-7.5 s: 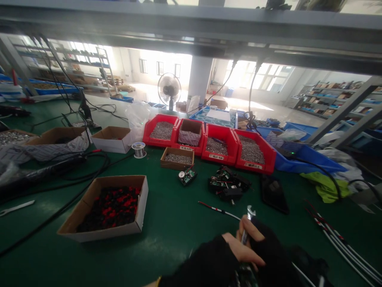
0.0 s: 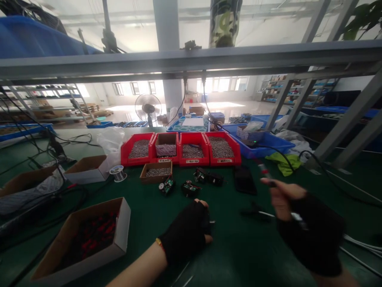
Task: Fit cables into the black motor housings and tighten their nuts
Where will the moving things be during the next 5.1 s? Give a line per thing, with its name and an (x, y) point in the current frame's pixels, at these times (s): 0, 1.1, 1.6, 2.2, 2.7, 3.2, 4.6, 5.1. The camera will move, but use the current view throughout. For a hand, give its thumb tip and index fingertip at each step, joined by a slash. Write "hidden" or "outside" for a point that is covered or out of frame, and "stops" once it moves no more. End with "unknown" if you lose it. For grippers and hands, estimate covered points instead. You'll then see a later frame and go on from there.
small silver wrench: hidden hidden hidden hidden (223, 246) (234, 210) (224, 256) (224, 253)
black motor housing: (204, 218) (164, 219) (163, 218) (178, 217) (170, 216) (178, 218) (180, 217) (193, 230)
white cable with red leads and black bracket: hidden hidden hidden (200, 227) (233, 240) (200, 237) stops
black tweezers: (183, 275) (183, 275) (183, 275) (183, 275) (183, 275) (206, 219) (204, 225) (203, 224)
left hand: (210, 242)/(208, 208) (155, 195)/(183, 204) (151, 195)/(173, 204) (172, 209)/(184, 199) (166, 201)/(181, 203) (172, 204)/(188, 212) (183, 219)/(189, 213) (195, 244)/(196, 224)

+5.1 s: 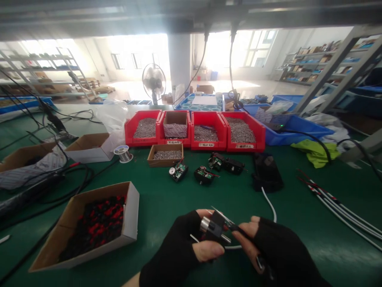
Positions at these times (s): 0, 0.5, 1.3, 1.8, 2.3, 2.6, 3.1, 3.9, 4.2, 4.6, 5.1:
small silver wrench: (261, 263) (261, 261) (259, 265) (258, 268) (258, 270) (265, 245) (282, 221) (271, 242) (267, 243) (264, 247) (267, 241)
black motor housing: (215, 227) (217, 232) (217, 237) (217, 238) (217, 238) (186, 208) (181, 213) (188, 211) (193, 214) (200, 209) (199, 209)
white cable with red leads and black bracket: (236, 247) (236, 247) (236, 247) (236, 247) (236, 247) (236, 247) (236, 247) (242, 224) (239, 224) (237, 228) (239, 225)
black tweezers: (232, 225) (235, 226) (230, 230) (230, 233) (231, 236) (231, 213) (243, 197) stops
left hand: (225, 251)/(216, 218) (229, 256)/(218, 223) (230, 256)/(219, 238) (229, 255)/(217, 237) (232, 259)/(216, 238) (191, 194)/(199, 202) (175, 187)/(202, 205) (182, 193)/(201, 201) (188, 199)/(204, 205) (205, 217)/(201, 198) (200, 220)/(204, 198)
right hand: (244, 232)/(237, 238) (233, 238)/(234, 233) (239, 234)/(235, 242) (238, 235)/(235, 245) (237, 234)/(231, 239) (243, 218)/(241, 229) (238, 221)/(226, 218) (244, 221)/(243, 225) (240, 225)/(240, 228) (239, 230)/(239, 233) (239, 225)/(239, 231)

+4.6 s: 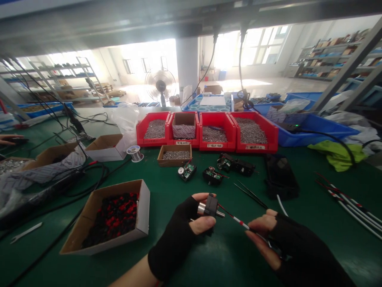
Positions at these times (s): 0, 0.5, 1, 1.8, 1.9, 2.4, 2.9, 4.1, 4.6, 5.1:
small silver wrench: (277, 250) (280, 244) (285, 244) (285, 245) (286, 246) (280, 250) (274, 251) (266, 248) (261, 247) (264, 249)
black motor housing: (209, 207) (208, 207) (210, 208) (212, 212) (210, 210) (225, 226) (228, 230) (226, 228) stops
white cable with red leads and black bracket: (248, 228) (250, 225) (254, 228) (259, 232) (254, 230) (249, 232) (245, 234) stops
left hand: (215, 215)/(211, 198) (210, 218)/(213, 197) (214, 222)/(214, 197) (218, 227)/(214, 197) (218, 227)/(214, 196) (236, 255)/(229, 214) (239, 259)/(230, 214) (231, 245)/(221, 204) (230, 246)/(221, 209) (231, 245)/(221, 210)
right hand: (250, 230)/(249, 234) (250, 226)/(250, 232) (251, 227)/(252, 235) (252, 229)/(253, 235) (251, 229)/(252, 234) (249, 230)/(248, 233) (246, 229)/(245, 239) (242, 232)/(240, 234) (239, 233)/(236, 238) (242, 231)/(237, 231)

